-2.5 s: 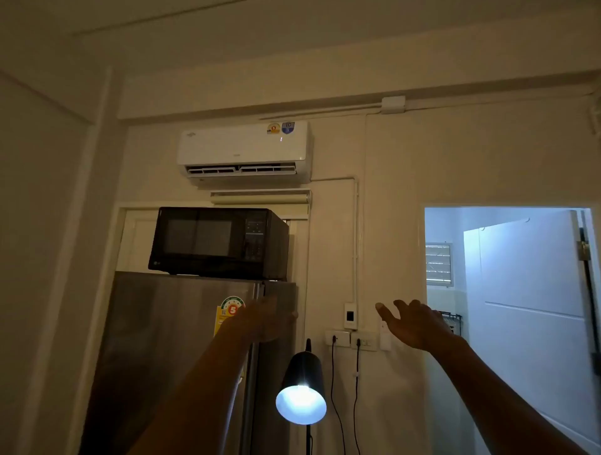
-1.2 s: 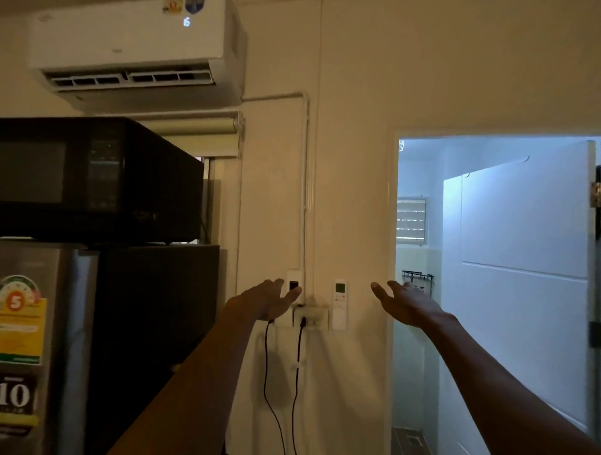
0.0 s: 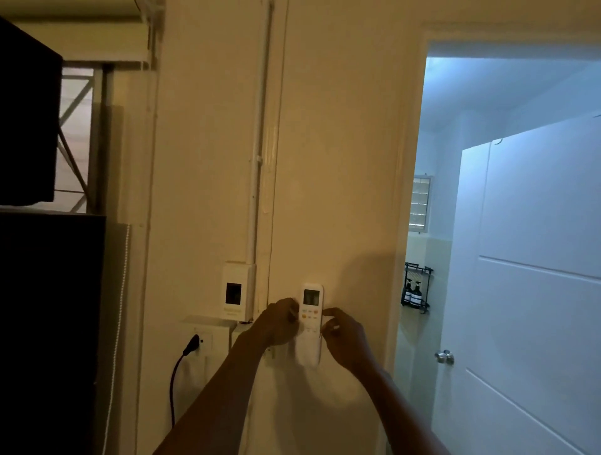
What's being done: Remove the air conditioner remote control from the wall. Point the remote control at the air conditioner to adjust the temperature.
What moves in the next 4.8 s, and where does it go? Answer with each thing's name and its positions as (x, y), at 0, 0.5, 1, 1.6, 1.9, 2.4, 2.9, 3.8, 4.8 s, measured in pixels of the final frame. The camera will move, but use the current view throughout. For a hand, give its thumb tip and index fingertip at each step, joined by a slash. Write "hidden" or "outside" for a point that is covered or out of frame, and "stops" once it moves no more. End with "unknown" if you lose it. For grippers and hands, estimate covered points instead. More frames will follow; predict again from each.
white air conditioner remote control: (311, 322) (311, 321) (315, 283) (291, 264) (269, 268) (6, 219) hidden hidden hidden
left hand: (300, 321)/(300, 311) (301, 316)/(299, 310) (302, 271)/(304, 266) (273, 254)/(276, 238) (243, 252)/(251, 232) outside unknown
right hand: (324, 327)/(321, 316) (321, 318)/(321, 317) (328, 276)/(325, 273) (308, 255)/(307, 242) (294, 254)/(292, 232) (11, 172)/(59, 134) unknown

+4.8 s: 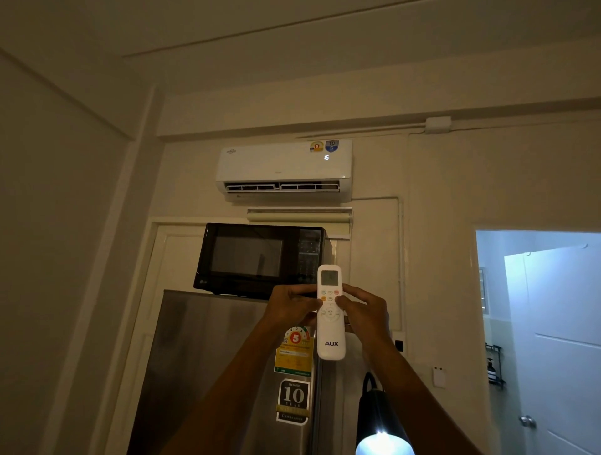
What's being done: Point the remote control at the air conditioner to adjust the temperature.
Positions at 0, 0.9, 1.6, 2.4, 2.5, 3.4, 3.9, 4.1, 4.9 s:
white air conditioner remote control: (331, 311) (323, 309) stops
left hand: (320, 302)/(320, 287) (313, 301)/(313, 285) (309, 303)/(307, 284) (308, 306)/(307, 281) (309, 306)/(309, 281) (310, 308)/(311, 283) (308, 307)/(306, 282) (310, 311)/(308, 279) (310, 315)/(308, 281)
right hand: (336, 297)/(343, 285) (330, 295)/(337, 283) (326, 305)/(333, 285) (328, 306)/(334, 286) (328, 305)/(335, 285) (329, 308)/(336, 288) (324, 309)/(333, 286) (327, 310)/(335, 287) (329, 314)/(336, 289)

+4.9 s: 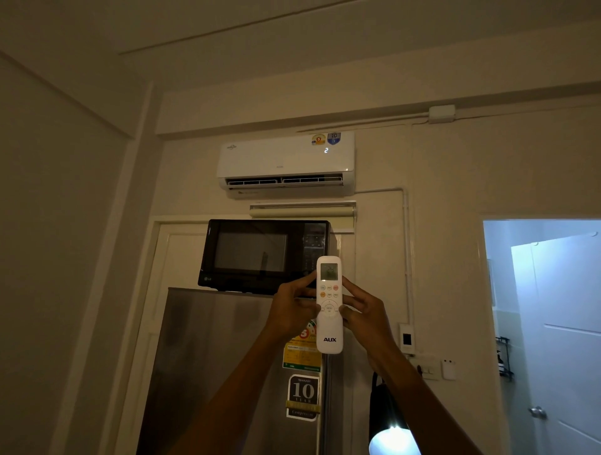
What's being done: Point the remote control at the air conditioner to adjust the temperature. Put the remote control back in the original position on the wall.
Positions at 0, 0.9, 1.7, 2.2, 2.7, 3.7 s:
white air conditioner remote control: (330, 305) (354, 304) (442, 311) (455, 322) (448, 324) (447, 349)
left hand: (319, 308)/(316, 273) (345, 307)/(342, 275) (440, 315)/(431, 290) (450, 326)/(444, 306) (444, 328)/(438, 312) (443, 347)/(436, 335)
right hand: (339, 307)/(346, 281) (364, 309)/(369, 281) (451, 313)/(450, 295) (465, 324)/(462, 310) (455, 329)/(455, 315) (453, 349)/(452, 337)

